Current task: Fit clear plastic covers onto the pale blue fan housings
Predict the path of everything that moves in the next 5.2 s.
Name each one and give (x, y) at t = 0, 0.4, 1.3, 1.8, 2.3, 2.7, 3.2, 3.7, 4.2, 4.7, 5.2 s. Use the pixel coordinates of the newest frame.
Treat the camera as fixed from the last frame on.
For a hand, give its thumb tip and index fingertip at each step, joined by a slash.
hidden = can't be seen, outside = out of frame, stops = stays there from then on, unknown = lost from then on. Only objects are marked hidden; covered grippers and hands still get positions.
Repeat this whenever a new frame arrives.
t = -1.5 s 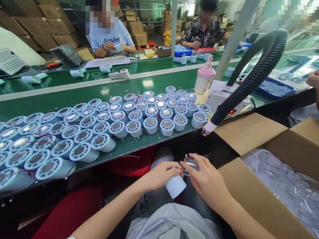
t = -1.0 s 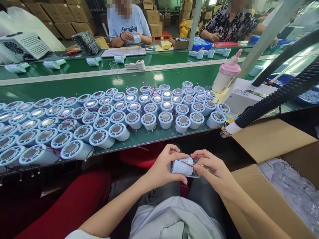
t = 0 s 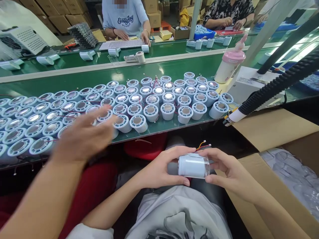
pale blue fan housing: (191, 166) (191, 167) (190, 175) (188, 176) (176, 176) (163, 177) (164, 177) (163, 178) (168, 183) (174, 191) (178, 187)
clear plastic cover: (196, 167) (197, 167) (195, 176) (193, 178) (207, 167) (196, 172) (181, 160) (169, 178) (175, 183) (180, 191) (184, 186)
left hand: (192, 188)/(196, 150) (191, 188)/(194, 147) (189, 202)/(194, 159) (186, 206)/(191, 158) (175, 202)/(176, 161) (166, 173)/(168, 165) (171, 181)/(174, 159) (170, 200)/(169, 165) (171, 206)/(171, 164) (175, 224)/(176, 170) (176, 219)/(178, 167)
right hand: (204, 177)/(199, 157) (204, 182)/(201, 160) (203, 186)/(195, 180) (201, 192)/(195, 179) (218, 176)/(209, 152) (201, 184)/(195, 176) (195, 167)/(174, 159) (176, 169)/(178, 180) (183, 196)/(177, 178) (190, 201)/(182, 177) (190, 180)/(184, 172)

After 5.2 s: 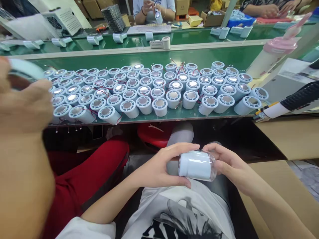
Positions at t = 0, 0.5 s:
left hand: (191, 191)/(199, 147) (184, 140)/(198, 137)
right hand: (210, 160)/(202, 154) (211, 145)/(203, 162)

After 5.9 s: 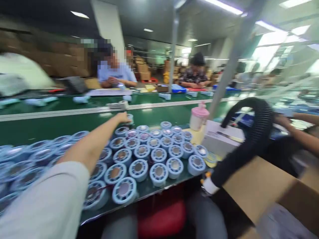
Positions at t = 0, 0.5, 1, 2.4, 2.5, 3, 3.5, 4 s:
pale blue fan housing: (125, 191) (141, 185) (155, 228) outside outside outside outside outside

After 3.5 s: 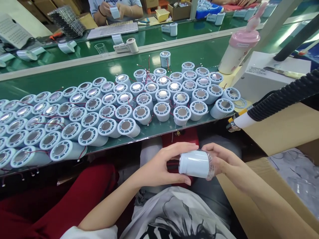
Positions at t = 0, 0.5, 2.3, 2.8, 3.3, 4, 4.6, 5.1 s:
pale blue fan housing: (194, 164) (194, 163) hidden (189, 48) stops
clear plastic cover: (200, 165) (201, 165) hidden (189, 51) stops
pale blue fan housing: (162, 111) (162, 111) (162, 111) (162, 111) (148, 123) (179, 160) (190, 156) (192, 160)
clear plastic cover: hidden hidden hidden hidden (221, 164) (196, 159) (195, 158) (198, 162)
right hand: (207, 156)/(202, 153) (204, 143)/(194, 164) unknown

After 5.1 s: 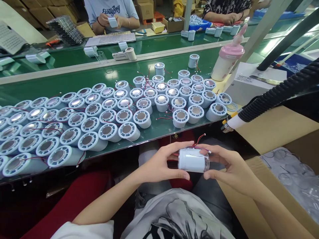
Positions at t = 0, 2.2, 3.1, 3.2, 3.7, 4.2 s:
pale blue fan housing: (192, 160) (216, 159) (200, 150) (200, 152) (192, 154) (198, 154)
clear plastic cover: (198, 161) outside hidden hidden hidden hidden
clear plastic cover: hidden hidden (297, 170) (250, 167) (202, 157) (204, 155)
left hand: (192, 180)/(194, 143) (228, 148)/(223, 153) (207, 136)/(207, 144) (205, 138)/(206, 146) (201, 163)/(199, 147) (201, 163)/(199, 143)
right hand: (203, 174)/(200, 151) outside (288, 165)/(281, 159) (251, 173)/(241, 155) (201, 163)/(203, 165) (211, 165)/(206, 151)

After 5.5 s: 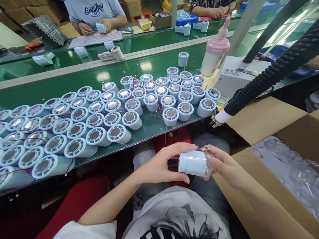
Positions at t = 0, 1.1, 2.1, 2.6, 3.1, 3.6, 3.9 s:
pale blue fan housing: (192, 163) (194, 161) (152, 90) (133, 58) stops
clear plastic cover: (199, 164) (200, 163) hidden hidden (138, 65) stops
pale blue fan housing: (170, 116) (170, 116) (170, 116) (170, 116) (166, 128) (177, 158) (182, 156)
clear plastic cover: hidden hidden hidden hidden (223, 155) (193, 150) (191, 158)
left hand: (189, 187)/(198, 149) (195, 174)/(195, 147) unknown
right hand: (204, 157)/(200, 155) (208, 170)/(204, 162) (270, 147)/(266, 149) unknown

